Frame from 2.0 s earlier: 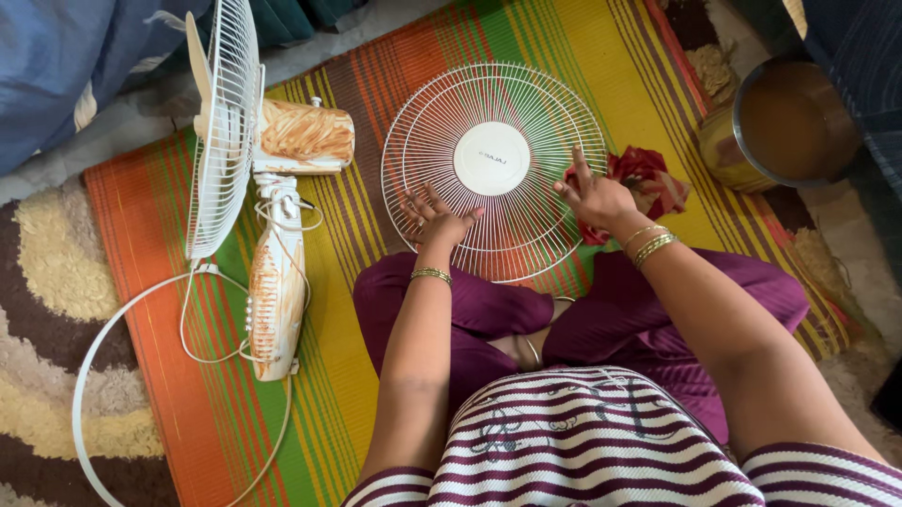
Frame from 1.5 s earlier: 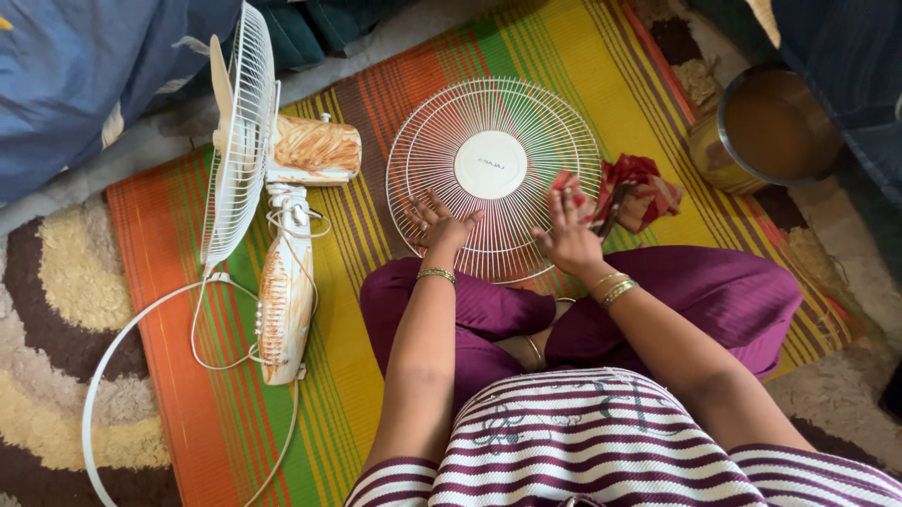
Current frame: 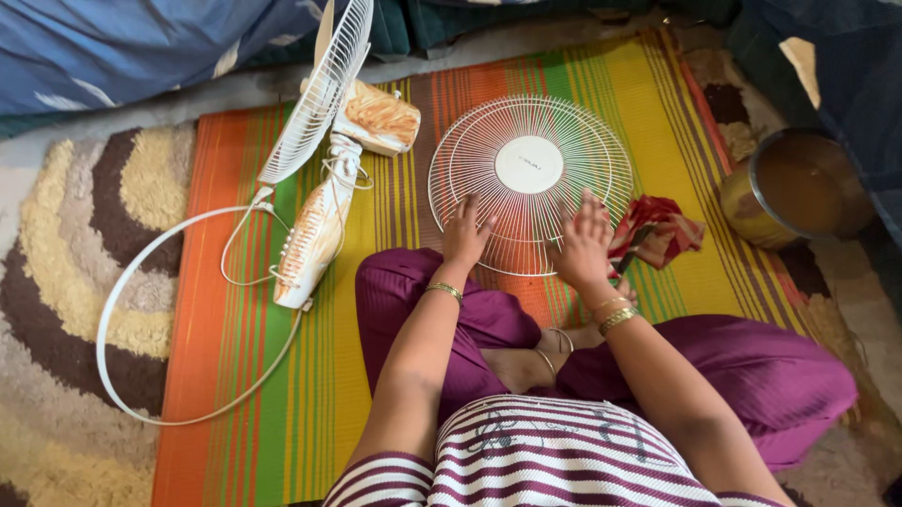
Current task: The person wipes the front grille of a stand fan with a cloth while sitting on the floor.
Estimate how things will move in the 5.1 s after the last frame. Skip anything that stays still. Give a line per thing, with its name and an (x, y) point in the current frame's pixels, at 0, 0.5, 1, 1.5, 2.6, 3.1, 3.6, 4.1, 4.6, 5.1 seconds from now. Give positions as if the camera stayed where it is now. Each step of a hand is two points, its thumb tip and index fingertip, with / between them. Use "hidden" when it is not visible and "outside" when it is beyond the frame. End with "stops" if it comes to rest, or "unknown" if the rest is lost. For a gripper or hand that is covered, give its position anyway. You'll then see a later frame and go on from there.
white round wire fan grille: (528, 165) (524, 176) (526, 178) (525, 178) (519, 177) (524, 181) (520, 189) (518, 187) stops
red patterned cloth: (645, 232) (622, 240) (622, 234) (662, 190) (601, 222) (577, 243) (558, 192) (544, 193) (571, 212) (577, 209)
left hand: (495, 217)/(476, 194) (495, 220)/(478, 203) (498, 221)/(478, 205) (496, 223)/(477, 208) (466, 212)/(436, 203) (469, 221)/(445, 203) (484, 225)/(452, 210) (483, 231)/(448, 209) (484, 232)/(445, 205) (485, 246)/(443, 202)
right hand: (545, 242)/(562, 198) (519, 255)/(529, 229) (549, 239)/(557, 220) (730, 157)/(734, 156) (565, 201)/(564, 190) (486, 222)/(482, 196) (496, 151)/(507, 133) (532, 126)/(547, 116) (574, 129)/(601, 119) (554, 168)/(572, 147)

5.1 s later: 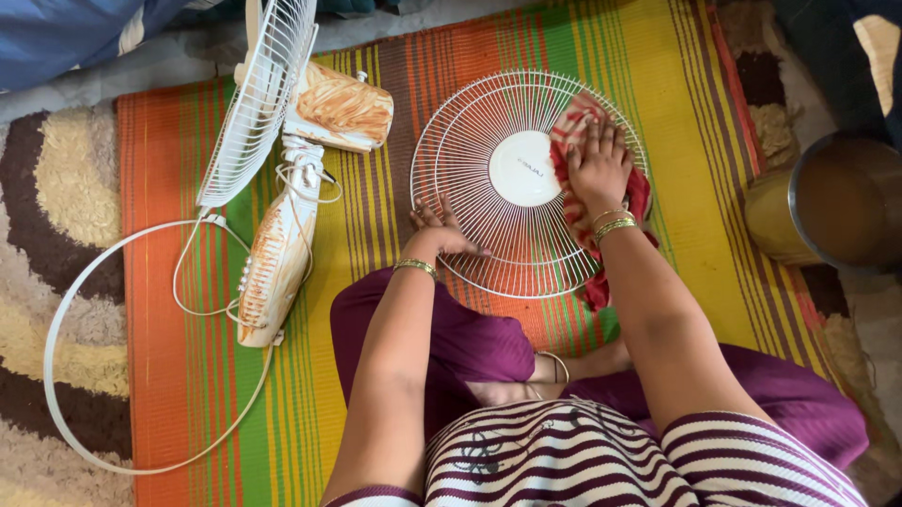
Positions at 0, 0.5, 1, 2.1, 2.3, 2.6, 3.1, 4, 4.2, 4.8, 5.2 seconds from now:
white round wire fan grille: (527, 169) (527, 165) (528, 167) (528, 180) (527, 180) (526, 177) (528, 170) (533, 164) (534, 159) (536, 157) (537, 152)
red patterned cloth: (599, 197) (600, 220) (584, 247) (567, 163) (566, 155) (569, 152) (580, 172) (602, 245) (608, 252) (615, 244) (609, 234)
left hand: (492, 251)/(440, 193) (492, 253)/(440, 189) (490, 257)/(442, 193) (491, 268)/(443, 205) (488, 268)/(440, 202) (487, 265)/(439, 198) (490, 259)/(445, 196) (493, 247)/(444, 191) (493, 246)/(487, 206) (497, 260)/(504, 221) (503, 237)/(496, 223)
right hand: (574, 148)/(596, 120) (560, 202)/(581, 169) (507, 237)/(516, 201) (475, 115)/(494, 84) (479, 104)/(493, 74) (481, 103)/(496, 72) (493, 138)/(514, 106) (527, 262)/(540, 223) (526, 292)/(548, 250) (523, 269)/(550, 228) (509, 231)/(540, 185)

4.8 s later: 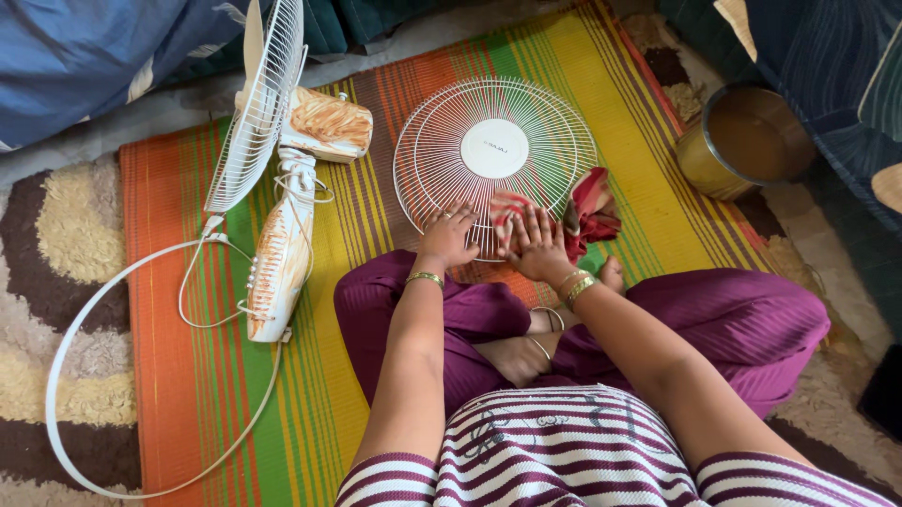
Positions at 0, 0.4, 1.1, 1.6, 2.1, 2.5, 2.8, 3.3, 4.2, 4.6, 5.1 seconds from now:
white round wire fan grille: (495, 149) (495, 146) (487, 160) (485, 164) (484, 161) (480, 164) (481, 160) stops
red patterned cloth: (575, 214) (568, 206) (548, 185) (536, 172) (545, 186) (547, 201) (548, 213) (564, 240) (511, 200) (514, 178) (533, 202)
left hand: (476, 245)/(476, 211) (478, 223)/(470, 215) (494, 232)/(486, 228) (480, 239)/(481, 239) (479, 242)/(473, 231) (470, 227)/(463, 220) (475, 229)/(466, 216) (501, 233)/(484, 229) (419, 222)/(389, 206) (416, 227)/(390, 208) (423, 232)/(396, 211)
right hand: (500, 250)/(517, 212) (481, 217)/(502, 176) (461, 141)/(480, 117) (486, 115)/(505, 97) (539, 122)/(562, 109) (541, 157)/(563, 136) (553, 185)/(576, 166) (503, 232)/(522, 204) (429, 199)/(423, 171) (438, 143)/(446, 117) (509, 152)/(527, 131)

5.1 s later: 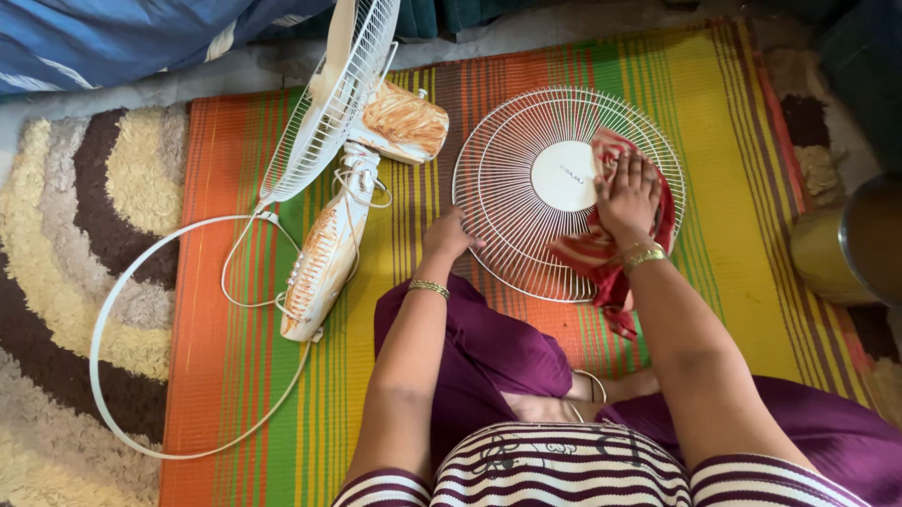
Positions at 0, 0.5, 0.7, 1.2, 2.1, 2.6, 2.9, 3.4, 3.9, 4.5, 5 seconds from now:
white round wire fan grille: (568, 176) (619, 224) (627, 221) (630, 215) (637, 201) (638, 197) (638, 196) (631, 197) (608, 165) stops
red patterned cloth: (613, 237) (697, 279) (670, 293) (652, 304) (658, 297) (682, 269) (669, 273) (660, 287) (680, 256) (672, 261) (674, 242)
left hand: (486, 245)/(461, 216) (537, 291)/(515, 289) (539, 274)/(521, 279) (536, 246)/(527, 214) (532, 253)/(531, 209) (542, 253)/(532, 210) (540, 257)/(531, 210) (541, 255)/(530, 210) (542, 258)/(531, 231) (538, 242)/(514, 209) (539, 259)/(506, 223)
right hand: (601, 177)/(626, 154) (649, 237)/(651, 229) (573, 287)/(583, 252) (549, 327)/(541, 293) (558, 312)/(559, 274) (598, 226)/(612, 197) (572, 266)/(571, 233) (575, 311)/(552, 289) (599, 287)/(593, 253) (581, 286)/(586, 249) (579, 216)/(599, 182)

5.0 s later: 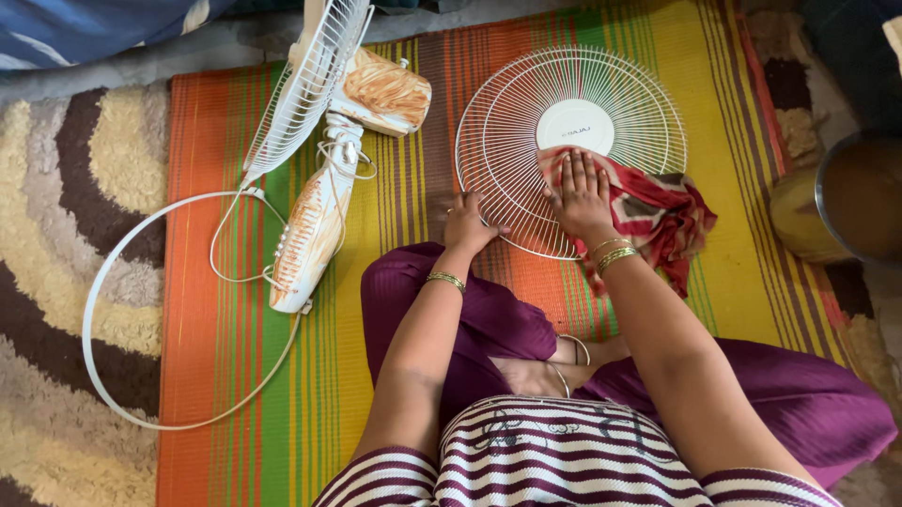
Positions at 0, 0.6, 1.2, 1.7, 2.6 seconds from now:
red patterned cloth: (643, 211) (649, 234) (654, 246) (651, 230) (652, 231)
left hand: (512, 232)/(480, 198) (513, 236)/(478, 208) (505, 210)/(479, 234) (494, 213)/(480, 239) (496, 208)/(482, 229)
right hand: (550, 188)/(570, 155) (547, 254)/(563, 214) (542, 303)/(576, 254) (547, 240)/(576, 198) (548, 245)/(573, 201)

